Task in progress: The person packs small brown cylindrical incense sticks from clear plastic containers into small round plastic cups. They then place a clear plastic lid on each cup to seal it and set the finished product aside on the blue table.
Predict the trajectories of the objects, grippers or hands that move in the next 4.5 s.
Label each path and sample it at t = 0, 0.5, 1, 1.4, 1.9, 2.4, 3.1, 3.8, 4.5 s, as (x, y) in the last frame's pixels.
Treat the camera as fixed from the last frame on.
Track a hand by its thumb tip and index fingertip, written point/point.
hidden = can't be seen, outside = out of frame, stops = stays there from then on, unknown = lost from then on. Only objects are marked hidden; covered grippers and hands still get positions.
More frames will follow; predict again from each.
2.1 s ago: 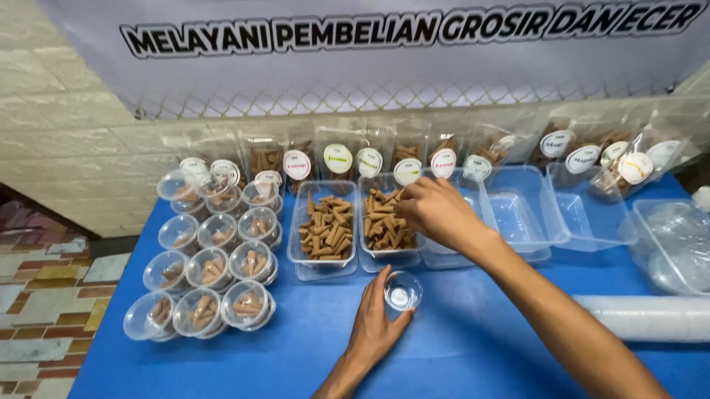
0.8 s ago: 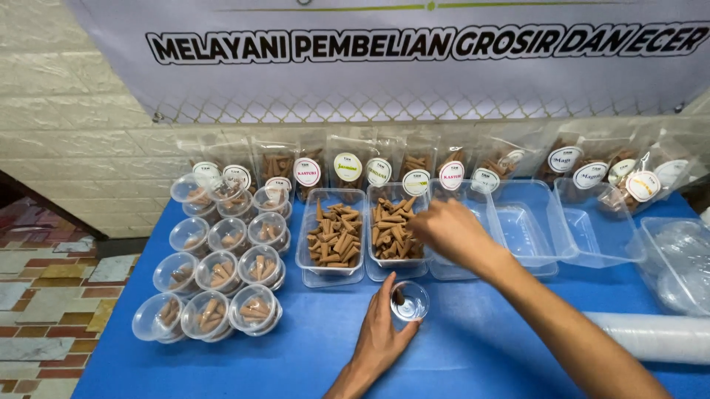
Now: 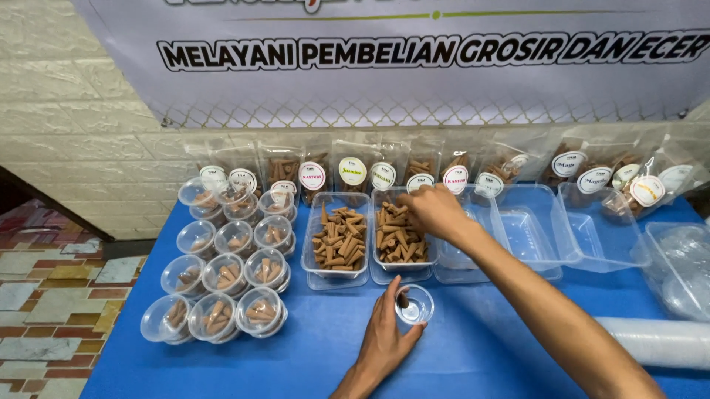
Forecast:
brown incense cone: hidden hidden hidden hidden hidden (418, 243) (417, 303) (421, 309) (421, 309)
right hand: (413, 208)/(399, 202) (427, 294)/(424, 296) (422, 298)/(419, 296) (425, 226)/(422, 227) (405, 206)/(404, 211) (423, 242)/(421, 242) (428, 305)/(421, 303) (424, 213)/(413, 211) (414, 203)/(415, 208)

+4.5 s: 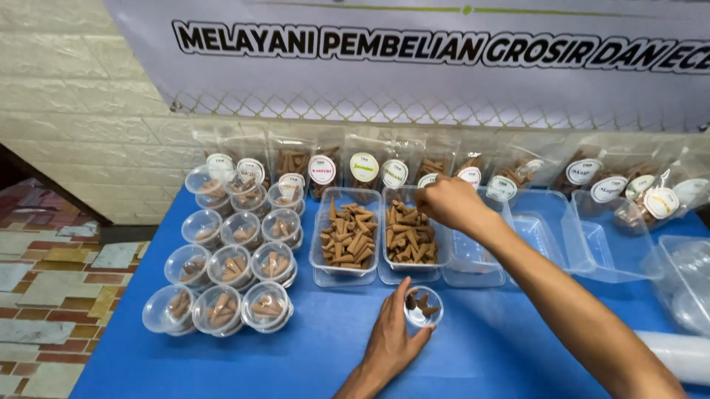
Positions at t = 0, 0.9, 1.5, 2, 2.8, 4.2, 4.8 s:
brown incense cone: hidden hidden hidden (407, 209) (416, 262) hidden hidden
left hand: (432, 328)/(407, 278) (432, 329)/(409, 280) (436, 331)/(407, 280) (432, 329)/(407, 279) (431, 328)/(406, 279) (424, 332)/(406, 284) (424, 329)/(418, 292)
right hand: (428, 203)/(428, 208) (436, 314)/(441, 321) (428, 277)/(427, 276) (408, 221)/(401, 217) (423, 260)/(416, 261) (434, 331)/(441, 282) (432, 328)/(431, 290)

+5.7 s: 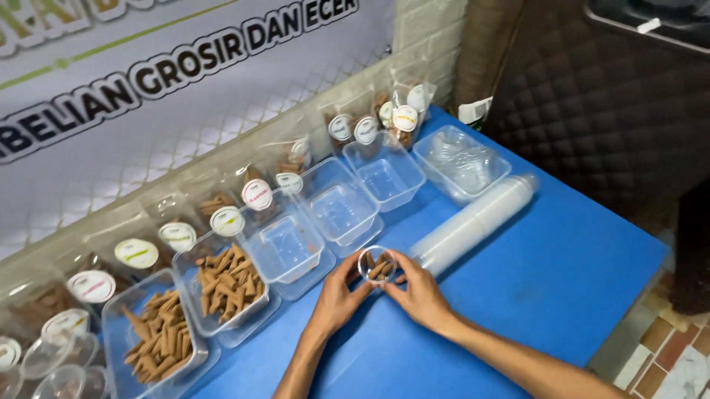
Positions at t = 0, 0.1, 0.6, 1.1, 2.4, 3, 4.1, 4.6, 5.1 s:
small clear plastic cup: (377, 266) (377, 265) (373, 265) (374, 266) (346, 274) (272, 345) (259, 351) stops
clear round plastic lid: hidden hidden hidden hidden (356, 226) (270, 328) (261, 332) stops
left hand: (377, 283)/(370, 250) (378, 282)/(369, 251) (376, 282)/(365, 251) (375, 285)/(363, 253) (350, 291)/(339, 262) (282, 357)/(257, 330) (253, 330)/(246, 319) (244, 330)/(247, 326) (255, 328)/(249, 322)
right hand: (380, 285)/(386, 250) (381, 284)/(384, 250) (384, 304)/(394, 254) (437, 172)/(439, 152) (369, 246)/(360, 225) (286, 343)/(273, 324) (266, 311)/(260, 299) (263, 313)/(258, 314) (262, 319)/(255, 314)

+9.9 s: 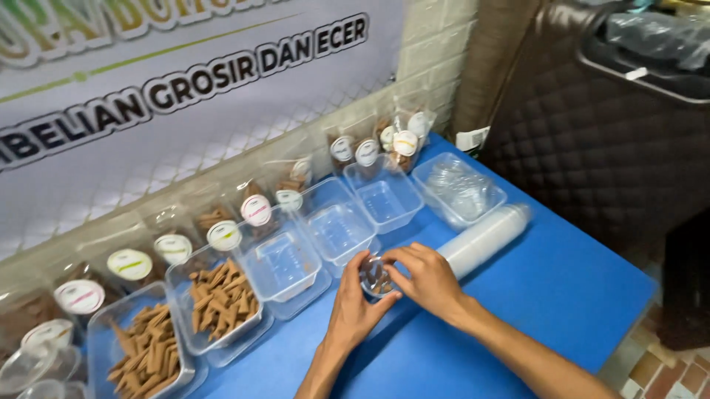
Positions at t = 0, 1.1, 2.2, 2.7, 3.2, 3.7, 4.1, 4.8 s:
small clear plastic cup: (376, 279) (375, 284) (377, 283) (362, 298) (275, 361) stops
clear round plastic lid: hidden hidden hidden (418, 236) (275, 334) (260, 340) (257, 346) (258, 346)
left hand: (397, 296)/(366, 252) (395, 299)/(366, 259) (395, 298)/(369, 260) (381, 316)/(353, 273) (297, 374)/(254, 337) (243, 342)/(241, 332) stops
right hand: (386, 266)/(383, 260) (439, 164)/(440, 154) (482, 203)/(478, 204) (431, 224)/(430, 217) (283, 321)/(277, 315) (270, 327)/(263, 319) (256, 328)/(249, 328) (255, 328)/(251, 327)

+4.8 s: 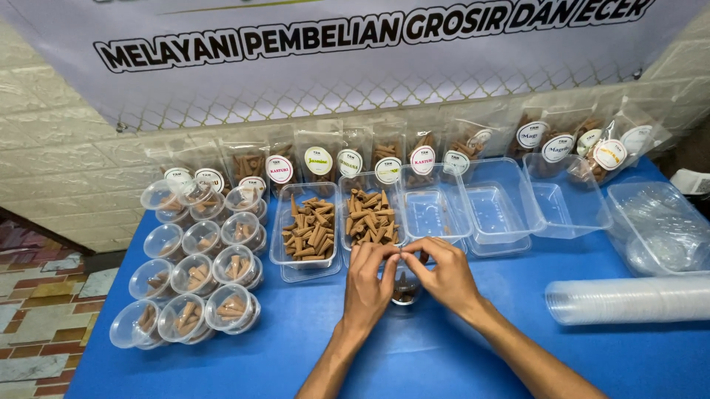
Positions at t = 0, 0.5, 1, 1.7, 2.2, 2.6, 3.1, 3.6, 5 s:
clear round plastic lid: (404, 269) (402, 267) (404, 264) (401, 264) (421, 245) (407, 271) (398, 279) (392, 280) (393, 274)
left hand: (397, 256)/(399, 253) (389, 254)/(391, 250) (385, 255)/(387, 251) (383, 257)/(389, 251) (399, 294)/(387, 261) (412, 310)/(388, 262) (410, 309)/(386, 262) (403, 298)/(388, 272) (401, 286)/(384, 273)
right hand: (405, 255)/(402, 252) (405, 253)/(402, 247) (408, 249)/(406, 246) (404, 250)/(396, 244) (436, 237)/(426, 227) (416, 262)/(416, 251) (410, 273)/(398, 265) (400, 288)/(389, 282) (404, 279)/(405, 277)

